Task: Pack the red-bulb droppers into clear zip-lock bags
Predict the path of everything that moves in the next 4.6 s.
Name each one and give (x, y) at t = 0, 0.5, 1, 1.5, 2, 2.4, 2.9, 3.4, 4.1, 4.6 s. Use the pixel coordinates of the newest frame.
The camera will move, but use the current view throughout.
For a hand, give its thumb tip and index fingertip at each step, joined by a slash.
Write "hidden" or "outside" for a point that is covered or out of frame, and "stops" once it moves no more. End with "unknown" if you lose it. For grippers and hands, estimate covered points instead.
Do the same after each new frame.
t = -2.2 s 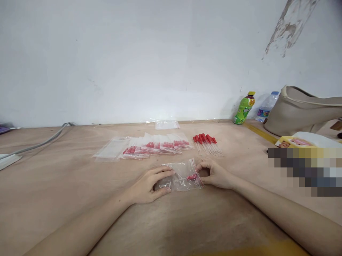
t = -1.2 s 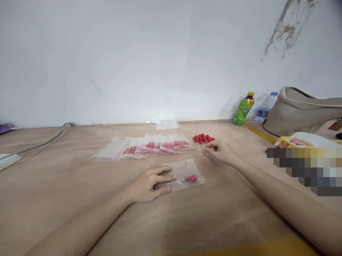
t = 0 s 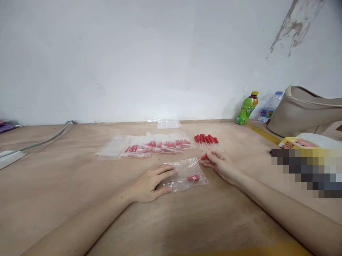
red-bulb dropper: (196, 162) (186, 175) (182, 178) stops
red-bulb dropper: (219, 146) (219, 146) (218, 145) (217, 144) (217, 143) (207, 156) (186, 174) (181, 175) stops
red-bulb dropper: hidden hidden hidden hidden hidden (218, 146) (218, 146) (218, 146) (216, 152) (214, 156)
right hand: (208, 152)/(209, 155) (199, 172)/(197, 169) (207, 147)/(207, 147) (207, 135)/(206, 136) (214, 130)/(214, 131) (214, 146)/(217, 147) (198, 169)/(197, 168) (200, 159)/(198, 159) (207, 137)/(208, 139) (219, 138)/(216, 138)

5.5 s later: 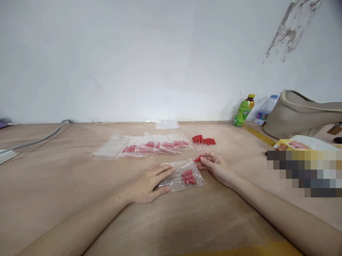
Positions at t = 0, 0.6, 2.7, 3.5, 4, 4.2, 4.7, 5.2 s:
red-bulb dropper: (189, 164) (182, 171) (176, 173) stops
red-bulb dropper: (216, 147) (216, 147) (222, 145) (191, 162) (186, 167) (183, 170) (178, 169) (176, 170)
right hand: (201, 158)/(202, 156) (193, 168)/(190, 168) (219, 145)/(223, 135) (201, 153)/(200, 153) (195, 164)/(190, 167) (195, 170)/(188, 169) (190, 167)/(189, 168) (188, 165)/(191, 169)

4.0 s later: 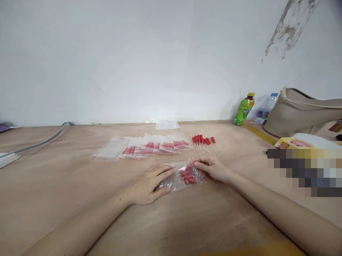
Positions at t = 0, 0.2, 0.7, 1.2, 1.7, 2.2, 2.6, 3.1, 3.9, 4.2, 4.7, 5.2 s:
clear zip-lock bag: (181, 176) (180, 176) (181, 175) (181, 176) (182, 176) (198, 163) (181, 138) (170, 143) stops
clear zip-lock bag: hidden hidden hidden hidden hidden hidden hidden (110, 148) (109, 147) (150, 143) (191, 183) (187, 182)
red-bulb dropper: (180, 182) (180, 182) (180, 182) (180, 182) (180, 182) (199, 171) hidden hidden hidden hidden hidden hidden
red-bulb dropper: (179, 179) (179, 179) (179, 179) (179, 179) (179, 179) (197, 167) hidden hidden hidden hidden hidden hidden
red-bulb dropper: (177, 176) (177, 176) (177, 176) (177, 176) (177, 176) (195, 164) hidden hidden hidden hidden hidden hidden
red-bulb dropper: (176, 173) (176, 173) (176, 173) (176, 173) (176, 173) (193, 161) hidden hidden hidden hidden hidden hidden
red-bulb dropper: (186, 167) (183, 170) (179, 169) (176, 171) (176, 171) (192, 158) hidden hidden hidden hidden hidden hidden
left hand: (170, 189)/(177, 170) (170, 189)/(177, 170) (169, 189)/(178, 171) (170, 189)/(178, 171) (170, 190)/(178, 173) (169, 188)/(175, 170) (170, 188)/(175, 172) (165, 175)/(165, 174) (112, 150)/(111, 155) (135, 153)/(140, 144) (171, 195)/(179, 176) (172, 194)/(177, 175)
right hand: (195, 164)/(191, 167) (195, 170)/(189, 170) (190, 167)/(189, 168) (189, 165)/(192, 169) (190, 168)/(190, 174) (205, 152)/(203, 153) (193, 136)/(195, 135) (178, 154)/(179, 161) (197, 154)/(200, 159) (201, 150)/(202, 154) (198, 143)/(201, 146) (198, 138)/(201, 143)

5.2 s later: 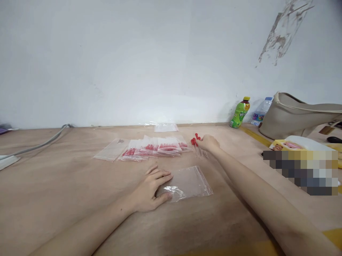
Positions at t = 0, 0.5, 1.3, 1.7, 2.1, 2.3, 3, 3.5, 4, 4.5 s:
clear zip-lock bag: (185, 183) (183, 181) (181, 176) (180, 176) (179, 176) (180, 176) stops
red-bulb dropper: hidden (208, 159) (197, 165) (189, 171) (185, 175) (182, 176) (183, 182) stops
red-bulb dropper: hidden (213, 147) (213, 147) (213, 147) (213, 147) (213, 147) (213, 147) (213, 147) (214, 147) (203, 159)
left hand: (171, 196)/(176, 177) (169, 194)/(171, 174) (170, 192)/(171, 172) (170, 192)/(172, 174) (170, 191)/(173, 174) (169, 191)/(173, 174) (170, 192)/(174, 177) stops
right hand: (196, 141)/(199, 145) (204, 157)/(215, 143) (207, 156)/(208, 155) (202, 170)/(201, 166) (198, 176)/(197, 172) (195, 176)/(190, 176) (194, 174)/(194, 178) (213, 147)/(217, 145) (215, 144)/(217, 143) (203, 156)/(210, 144)

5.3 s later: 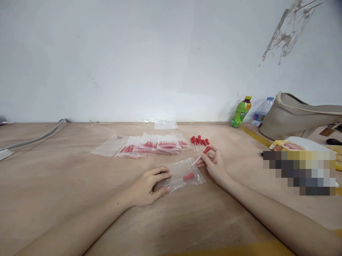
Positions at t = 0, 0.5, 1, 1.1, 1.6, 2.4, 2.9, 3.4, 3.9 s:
red-bulb dropper: (199, 158) (188, 168) (183, 170) (182, 171) (180, 177) stops
right hand: (202, 153)/(208, 148) (197, 163)/(199, 161) (194, 164)/(195, 168) (194, 165)/(193, 168) (193, 171)/(191, 172) (193, 164)/(198, 169) (206, 151)/(207, 150) (209, 150)/(212, 149) (209, 151)/(213, 156)

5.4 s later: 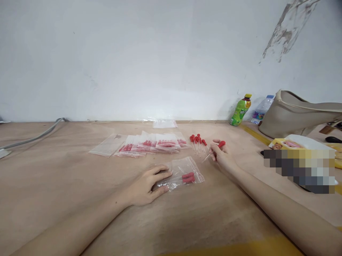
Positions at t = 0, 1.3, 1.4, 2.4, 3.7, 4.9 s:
red-bulb dropper: (214, 151) (182, 172) (181, 173) (177, 175) stops
red-bulb dropper: (207, 147) (207, 147) (207, 147) (207, 147) (208, 150) (189, 163)
right hand: (211, 143)/(213, 142) (194, 169)/(193, 166) (193, 169)/(193, 166) (203, 153)/(202, 151) (206, 146)/(214, 135) (199, 157)/(199, 158)

